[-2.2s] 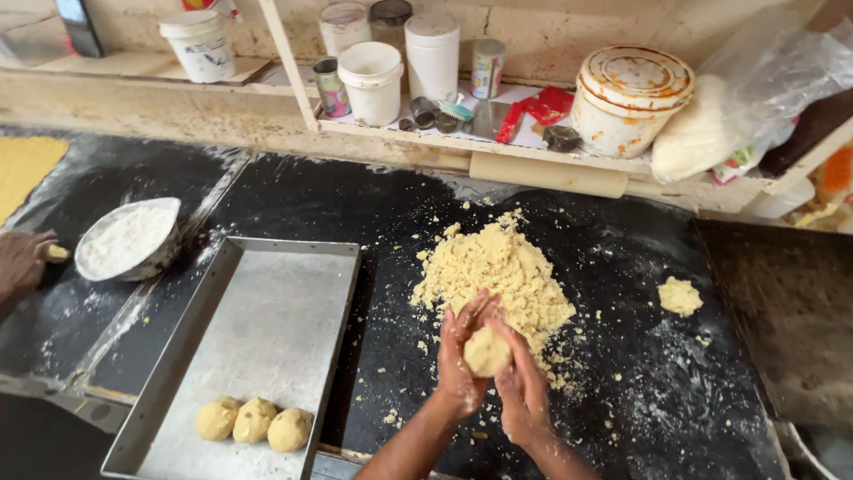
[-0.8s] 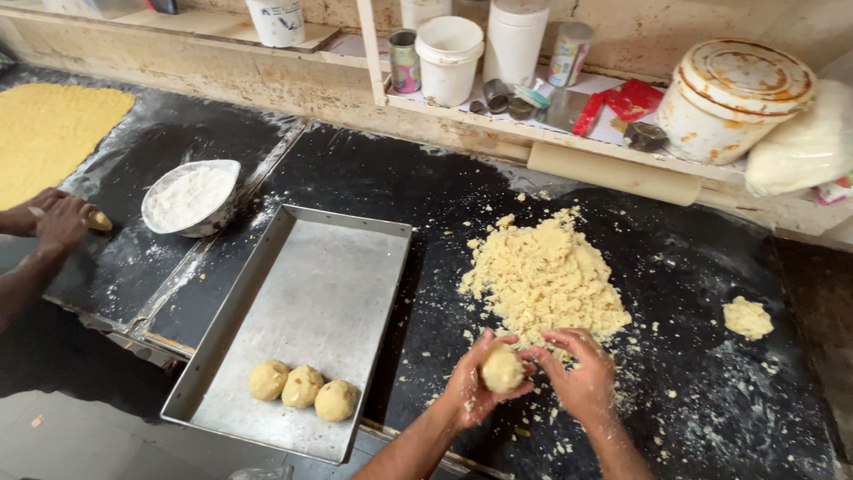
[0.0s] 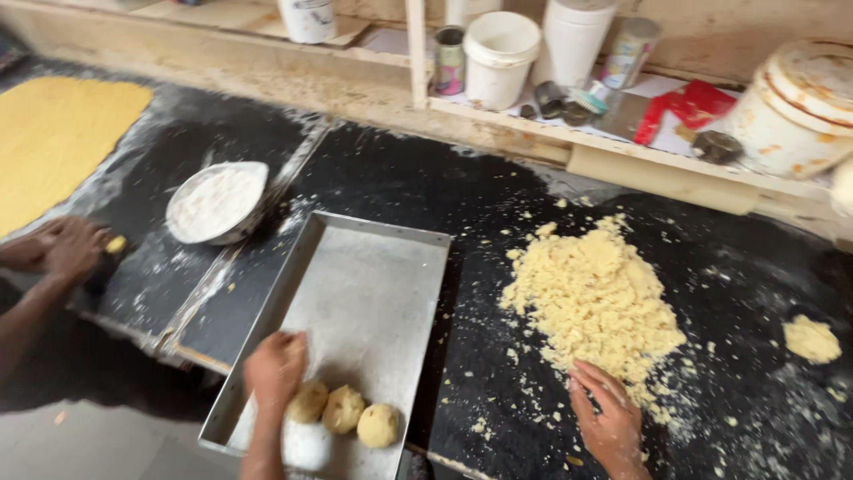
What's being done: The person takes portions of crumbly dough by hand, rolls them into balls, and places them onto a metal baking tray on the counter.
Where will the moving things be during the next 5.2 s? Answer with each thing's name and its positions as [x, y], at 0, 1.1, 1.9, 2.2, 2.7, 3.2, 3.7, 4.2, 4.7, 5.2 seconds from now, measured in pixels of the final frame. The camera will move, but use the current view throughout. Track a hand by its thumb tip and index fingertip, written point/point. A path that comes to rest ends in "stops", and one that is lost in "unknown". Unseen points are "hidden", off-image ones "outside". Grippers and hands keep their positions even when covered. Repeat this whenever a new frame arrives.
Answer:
yellow dough ball: hidden hidden hidden [646, 373] [602, 387] [617, 382] [599, 395] [617, 368] [605, 385] [598, 389]
left hand: [306, 340]/[297, 339] [544, 380]/[537, 365] [583, 388]/[588, 390] [608, 378]/[608, 367] [567, 343]/[599, 360] [587, 336]/[596, 339] [591, 338]/[610, 353] [563, 321]/[609, 335] [555, 335]/[600, 341] [586, 339]/[624, 352]
right hand: [576, 384]/[578, 369] [626, 320]/[637, 321] [608, 400]/[614, 378] [628, 364]/[630, 360] [614, 377]/[614, 355] [622, 361]/[610, 350] [605, 388]/[604, 372] [633, 391]/[644, 355] [614, 369]/[599, 360] [606, 373]/[600, 366]

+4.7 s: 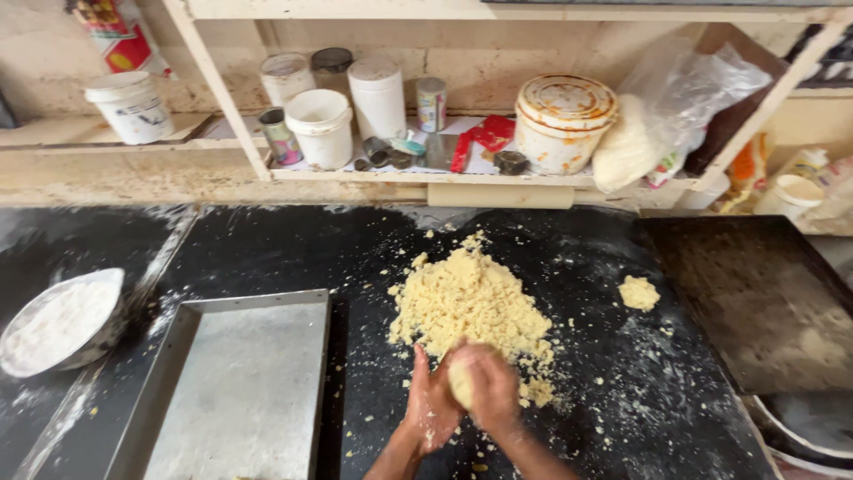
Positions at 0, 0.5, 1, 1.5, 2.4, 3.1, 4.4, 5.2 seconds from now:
yellow dough ball: [462, 381] [459, 387] [445, 379] [442, 382] hidden [279, 457] stops
yellow dough ball: hidden hidden hidden hidden hidden hidden [510, 350] [476, 362]
left hand: [417, 350]/[460, 345] [448, 346]/[484, 348] [442, 353]/[448, 350] [419, 348]/[456, 354] [361, 362]/[405, 358] [264, 411]/[259, 403] [383, 386]/[388, 371] [451, 343]/[460, 334]
right hand: [469, 365]/[458, 362] [459, 370]/[456, 365] [458, 386]/[449, 370] [467, 359]/[458, 348] [357, 393]/[357, 387] [495, 379]/[543, 353] [494, 360]/[506, 343] [484, 368]/[496, 350]

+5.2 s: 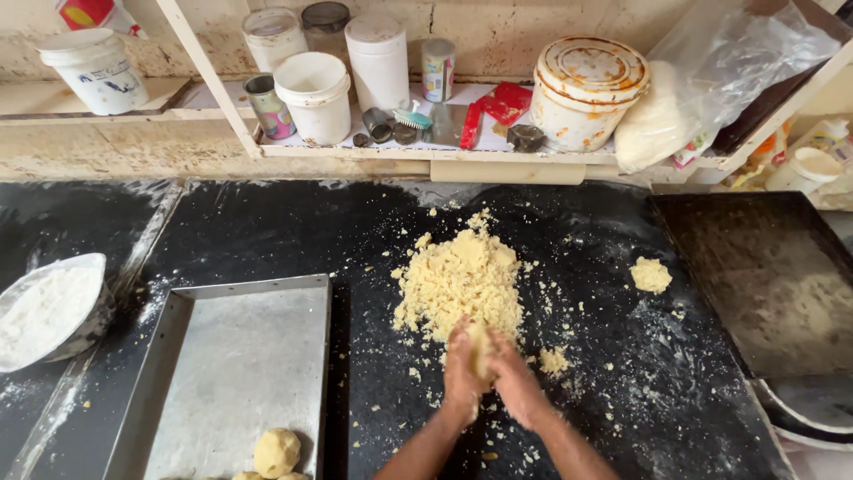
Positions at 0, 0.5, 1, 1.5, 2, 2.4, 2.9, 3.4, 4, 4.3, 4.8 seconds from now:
yellow dough ball: [480, 352] [475, 366] [469, 382] [468, 358] [488, 386] [473, 396] [462, 389] [470, 379] [462, 372] [452, 379] [436, 391]
left hand: [456, 336]/[463, 323] [459, 328]/[488, 338] [438, 331]/[483, 342] [428, 318]/[457, 308] [453, 340]/[474, 322] [472, 358]/[483, 358] [438, 347]/[473, 351] [425, 344]/[455, 329] [407, 341]/[442, 331] [419, 350]/[467, 347] [432, 350]/[446, 347]
right hand: [488, 357]/[499, 337] [475, 374]/[472, 364] [472, 379]/[470, 353] [496, 349]/[480, 328] [496, 356]/[486, 350] [495, 397]/[484, 373] [503, 364]/[499, 343] [483, 366]/[471, 350] [482, 350]/[458, 341] [449, 383]/[445, 370] [457, 382]/[452, 349]

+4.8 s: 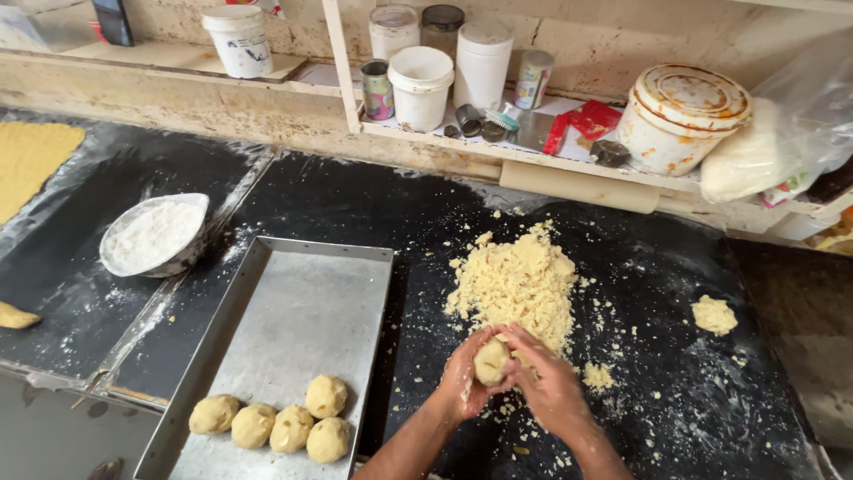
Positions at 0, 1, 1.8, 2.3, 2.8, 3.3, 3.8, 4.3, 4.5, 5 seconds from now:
yellow dough ball: [492, 363] hidden hidden [296, 382] stops
yellow dough ball: hidden hidden hidden hidden hidden [536, 382] [537, 366] [539, 348] [536, 367] [545, 381]
left hand: [491, 327]/[504, 329] [475, 335]/[523, 356] [322, 354]/[314, 348] [335, 350]/[328, 336] [469, 344]/[472, 327] [498, 343]/[501, 334] [491, 321]/[530, 343] [514, 318]/[534, 327] [514, 322]/[542, 340] [529, 338]/[551, 349]
right hand: [508, 364]/[509, 333] [484, 373]/[481, 364] [578, 373]/[594, 364] [504, 324]/[546, 292] [517, 329]/[531, 326] [528, 368]/[532, 369] [517, 361]/[518, 344] [569, 348]/[553, 332] [555, 358]/[547, 338] [569, 367]/[553, 351]

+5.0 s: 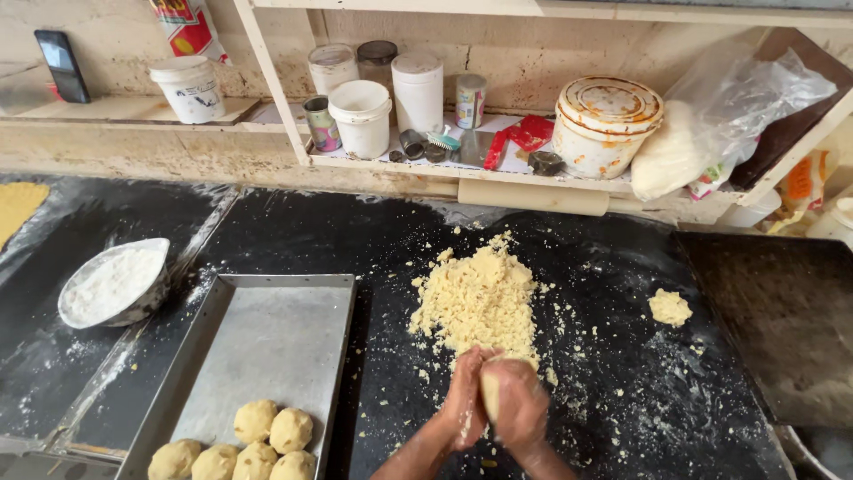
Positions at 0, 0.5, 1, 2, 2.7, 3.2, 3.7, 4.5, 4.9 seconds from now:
yellow dough ball: [490, 392] [474, 403] [461, 378] [467, 395] hidden hidden [463, 386] [461, 401] [431, 372]
left hand: [474, 351]/[501, 360] [462, 347]/[500, 359] [432, 336]/[476, 337] [468, 367]/[472, 365] [438, 347]/[487, 359] [460, 343]/[506, 351] [463, 346]/[480, 356] [437, 351]/[492, 369] [399, 346]/[437, 343]
right hand: [506, 375]/[492, 361] [481, 398]/[471, 384] [460, 381]/[468, 350] [485, 390]/[474, 386] [456, 370]/[454, 371] [472, 387]/[469, 373] [484, 388]/[478, 360] [474, 383]/[466, 372] [457, 368]/[443, 353]

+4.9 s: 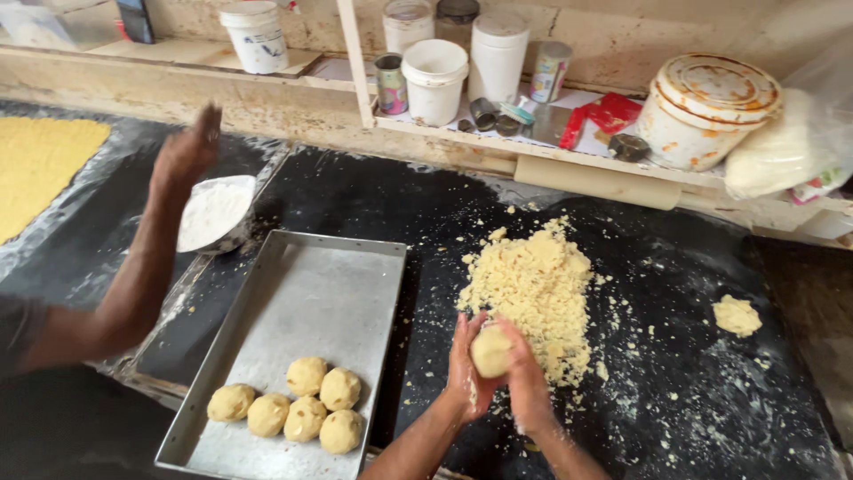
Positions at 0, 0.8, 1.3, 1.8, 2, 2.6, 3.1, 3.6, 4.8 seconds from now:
yellow dough ball: [492, 351] [475, 368] [449, 373] [271, 342] [272, 347] [277, 362] stops
yellow dough ball: hidden hidden hidden hidden hidden hidden [543, 340] [550, 371] [553, 347]
left hand: [458, 319]/[493, 320] [476, 337]/[485, 344] [450, 343]/[456, 348] [289, 332]/[281, 336] [289, 343]/[275, 340] [394, 358]/[379, 331] [467, 359]/[461, 334] [494, 366]/[493, 349] [517, 316]/[544, 325]
right hand: [517, 350]/[501, 332] [495, 369]/[487, 355] [517, 359]/[512, 352] [547, 378]/[548, 371] [559, 378]/[571, 369] [525, 288]/[564, 267] [535, 340]/[546, 332] [533, 378]/[543, 355] [575, 348]/[557, 334]

